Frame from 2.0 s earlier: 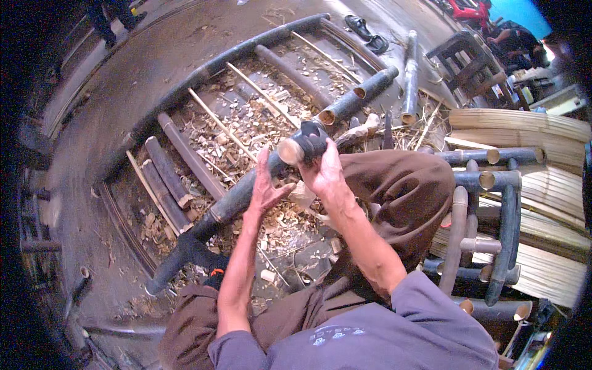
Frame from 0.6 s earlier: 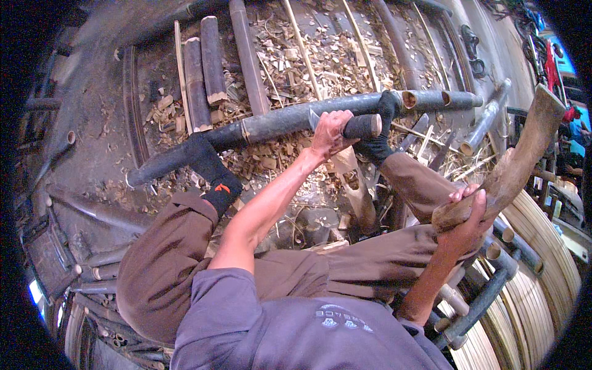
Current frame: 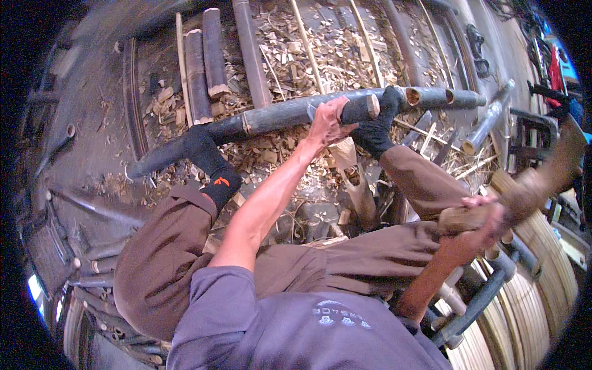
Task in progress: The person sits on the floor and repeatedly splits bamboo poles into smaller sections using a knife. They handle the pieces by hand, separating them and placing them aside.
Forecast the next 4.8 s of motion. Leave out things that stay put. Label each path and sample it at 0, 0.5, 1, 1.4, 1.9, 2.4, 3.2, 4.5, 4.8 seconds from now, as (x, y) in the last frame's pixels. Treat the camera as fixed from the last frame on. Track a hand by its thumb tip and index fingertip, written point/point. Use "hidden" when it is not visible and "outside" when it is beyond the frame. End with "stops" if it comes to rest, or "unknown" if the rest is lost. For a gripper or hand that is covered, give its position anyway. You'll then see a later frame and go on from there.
knife with black-wrapped wooden handle: (350, 111) (350, 110) (325, 60) (239, 123) (247, 123) hidden hidden (363, 117) (357, 109)
curved wooden club mallet: (527, 190) (509, 153) (435, 112) (364, 40) (301, 35) (224, 137) hidden (455, 144) (446, 142)
left hand: (357, 126)/(350, 105) (354, 124)/(349, 103) (347, 64)/(338, 60) (258, 119)/(243, 108) (267, 122)/(256, 114) (280, 116)/(260, 103) (269, 120)/(249, 106) (365, 133)/(361, 111) (358, 124)/(354, 102)
right hand: (497, 208)/(491, 198) (468, 150)/(468, 153) (406, 147)/(433, 135) (353, 103)/(409, 52) (306, 114)/(362, 41) (264, 143)/(228, 107) (102, 207)/(36, 176) (432, 179)/(450, 164) (426, 173)/(443, 160)

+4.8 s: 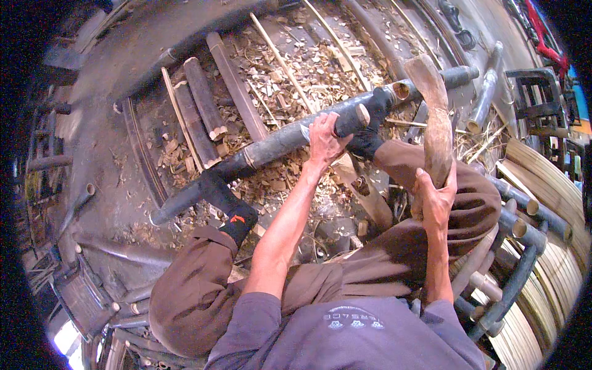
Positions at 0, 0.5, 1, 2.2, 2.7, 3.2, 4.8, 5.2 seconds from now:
knife with black-wrapped wooden handle: (344, 122) (335, 117) (299, 103) (330, 101) (331, 102) (323, 118) hidden (372, 117)
curved wooden club mallet: (438, 131) (369, 122) (373, 124) (440, 77) (414, 71) (369, 104) (171, 165) (413, 82)
left hand: (350, 136)/(339, 117) (341, 130)/(333, 113) (310, 113)/(298, 104) (341, 109)/(325, 101) (339, 112)/(325, 106) (331, 129)/(320, 114) (262, 149)/(249, 143) (371, 133)/(353, 116)
right hand: (422, 171)/(438, 152) (364, 153)/(389, 136) (363, 158)/(382, 141) (423, 121)/(447, 106) (381, 100)/(401, 82) (369, 139)/(380, 116) (232, 173)/(207, 146) (394, 136)/(419, 98)

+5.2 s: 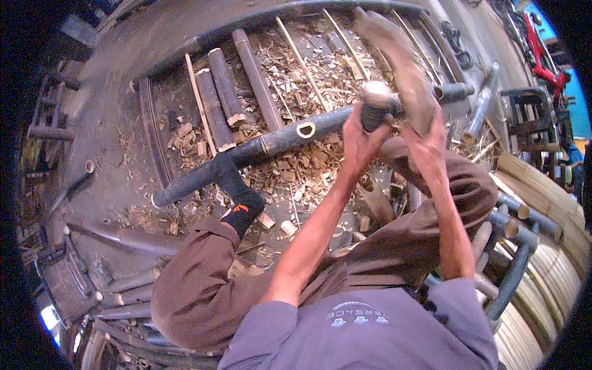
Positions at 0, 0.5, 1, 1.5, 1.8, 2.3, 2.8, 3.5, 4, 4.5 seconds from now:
knife with black-wrapped wooden handle: (373, 111) (339, 123) (344, 124) (338, 122) (339, 122) (318, 102) (252, 148) (253, 145) (268, 147) (285, 142)
curved wooden club mallet: (409, 79) (399, 122) (421, 123) (372, 126) (368, 124) (378, 126) (222, 190) (229, 168) (240, 171) (271, 160)
left hand: (373, 125)/(356, 111) (346, 137)/(333, 122) (347, 138)/(341, 117) (342, 136)/(334, 116) (342, 135)/(333, 112) (328, 111)/(316, 99) (269, 144)/(254, 137) (270, 147)/(263, 141) (284, 147)/(277, 143) (315, 147)/(302, 136)
right hand: (394, 123)/(413, 92) (382, 153)/(402, 140) (402, 152)/(419, 140) (365, 151)/(386, 138) (363, 152)/(385, 135) (361, 158)/(383, 143) (262, 231)/(266, 184) (248, 218)/(250, 177) (266, 212)/(275, 177) (301, 195)/(311, 167)

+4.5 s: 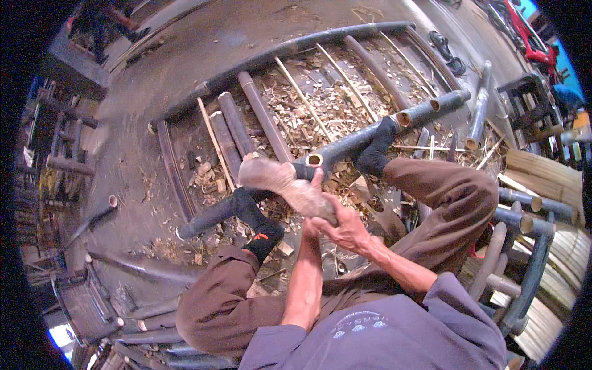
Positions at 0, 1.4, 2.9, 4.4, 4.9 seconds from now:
knife with black-wrapped wooden handle: (302, 172) (374, 170) (331, 155) (326, 184) (327, 188)
curved wooden club mallet: (290, 190) (420, 141) stops
left hand: (329, 175)/(317, 166) (361, 166)/(366, 139) (318, 145)/(333, 148) (311, 170)/(321, 180) (335, 167)/(321, 180)
right hand: (317, 218)/(326, 193) (377, 164)/(371, 165) (334, 161)/(330, 154) (323, 196)/(316, 175) (313, 181)/(319, 169)

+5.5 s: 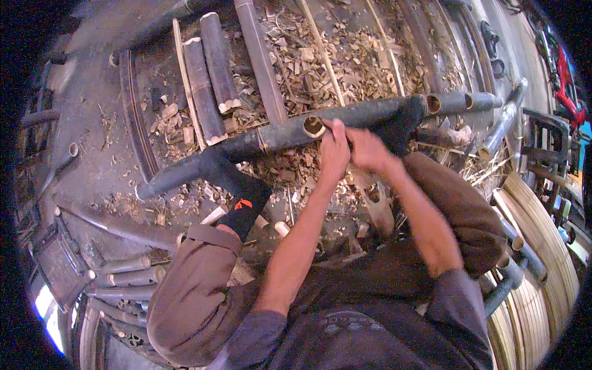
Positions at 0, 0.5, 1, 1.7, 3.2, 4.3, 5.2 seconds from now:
knife with black-wrapped wooden handle: (340, 135) (301, 156) (338, 118) (286, 100) (298, 103) (313, 87) (293, 92)
left hand: (337, 120)/(337, 131) (320, 134)/(305, 140) (309, 87)/(331, 96) (247, 77)/(255, 72) (277, 59)/(279, 61) (320, 55)/(324, 49) (270, 61)/(265, 64)
right hand: (342, 149)/(337, 125) (287, 150)/(293, 130) (331, 151)/(353, 108) (270, 82)/(266, 78) (287, 69)/(276, 73) (319, 62)/(320, 55) (287, 72)/(279, 73)

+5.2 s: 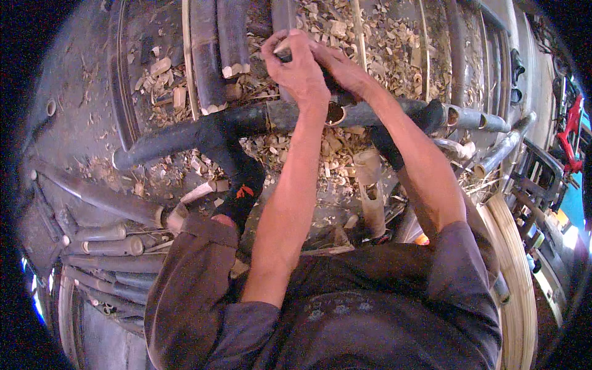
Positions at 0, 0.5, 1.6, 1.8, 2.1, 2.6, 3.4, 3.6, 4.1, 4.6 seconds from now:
knife with black-wrapped wooden handle: (314, 74) (368, 119) (362, 100) (366, 114) (377, 111) (333, 169) (323, 148) (329, 144) (352, 128) (359, 141)
left hand: (298, 32)/(289, 35) (417, 102)/(410, 89) (398, 85)/(405, 77) (412, 92)/(397, 82) (345, 85)/(346, 107) (368, 154)/(335, 131) (355, 138)/(328, 131) (346, 137)/(325, 134) (346, 105)/(358, 119) (369, 121)/(353, 136)
right hand: (312, 49)/(299, 46) (404, 109)/(392, 88) (389, 80)/(380, 72) (405, 101)/(390, 92) (368, 124)/(396, 108) (322, 159)/(333, 142) (320, 141)/(335, 122) (315, 147)/(339, 125) (350, 134)/(351, 116) (346, 148)/(350, 121)

